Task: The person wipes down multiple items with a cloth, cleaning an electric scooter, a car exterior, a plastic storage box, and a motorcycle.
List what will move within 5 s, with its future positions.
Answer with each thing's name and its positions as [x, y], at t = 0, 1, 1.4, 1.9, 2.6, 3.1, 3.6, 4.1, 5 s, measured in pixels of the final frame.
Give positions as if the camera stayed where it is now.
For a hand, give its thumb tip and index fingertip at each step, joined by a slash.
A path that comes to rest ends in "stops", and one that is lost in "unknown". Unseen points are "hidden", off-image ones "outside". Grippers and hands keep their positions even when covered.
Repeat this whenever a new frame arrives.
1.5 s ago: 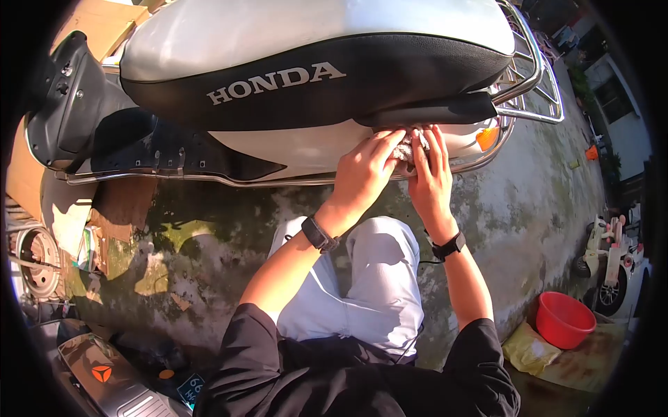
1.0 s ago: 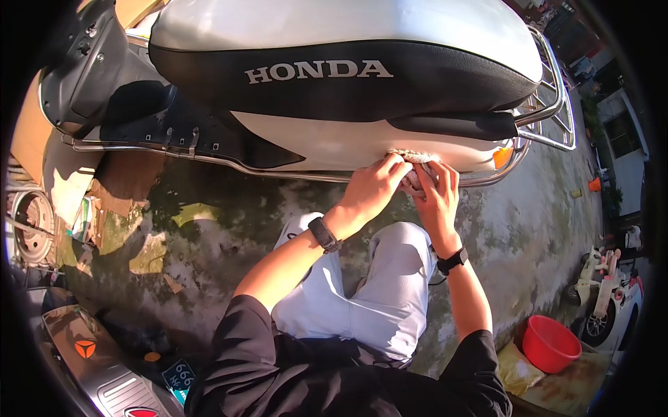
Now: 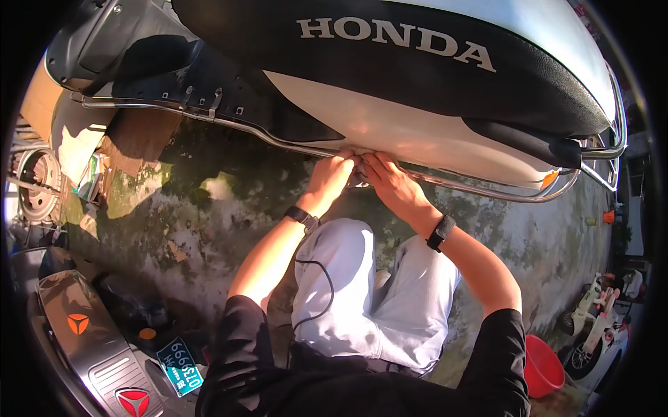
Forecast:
crumpled light gray cloth: [356, 167] [432, 182] [509, 198] [473, 190] [573, 189] [521, 203] [503, 195] [520, 199] [621, 140]
left hand: [350, 169]/[356, 165] [418, 187]/[429, 168] [494, 210]/[506, 192] [457, 204]/[471, 185] [561, 206]/[570, 192] [506, 220]/[518, 203] [493, 205]/[501, 194] [512, 204]/[518, 193] [616, 150]/[618, 137]
right hand: [379, 180]/[367, 160] [444, 206]/[447, 180] [509, 226]/[508, 203] [478, 215]/[477, 201] [569, 212]/[573, 201] [519, 232]/[523, 212] [498, 221]/[502, 202] [523, 221]/[526, 198] [627, 164]/[633, 148]

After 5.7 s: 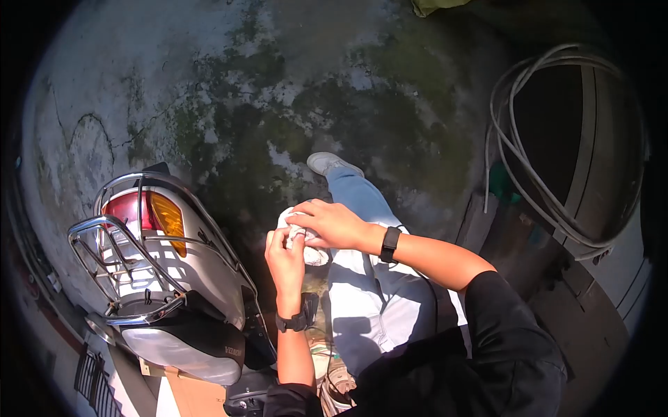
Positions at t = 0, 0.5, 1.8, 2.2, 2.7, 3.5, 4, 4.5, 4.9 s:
crumpled light gray cloth: [296, 229] [544, 96] hidden hidden hidden hidden hidden hidden hidden
left hand: [299, 236]/[291, 232] [544, 103]/[545, 90] unknown
right hand: [307, 240]/[291, 221] [539, 115]/[550, 86] unknown

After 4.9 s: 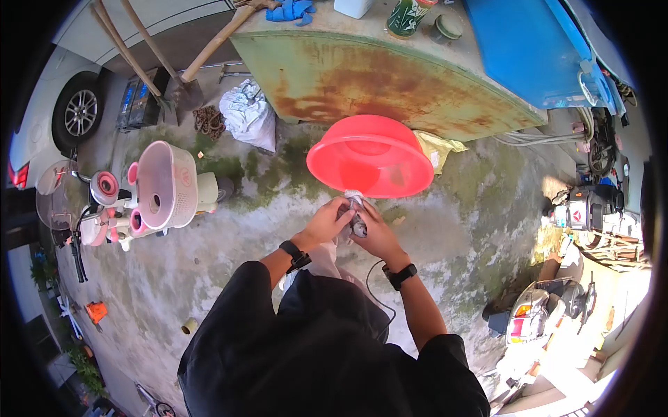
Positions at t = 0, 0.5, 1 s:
crumpled light gray cloth: [355, 212] [304, 286] [221, 267]
left hand: [352, 214]/[348, 205] [297, 289]/[300, 273] [223, 269]/[223, 259]
right hand: [351, 237]/[356, 202] [295, 308]/[308, 280] [219, 282]/[220, 251]

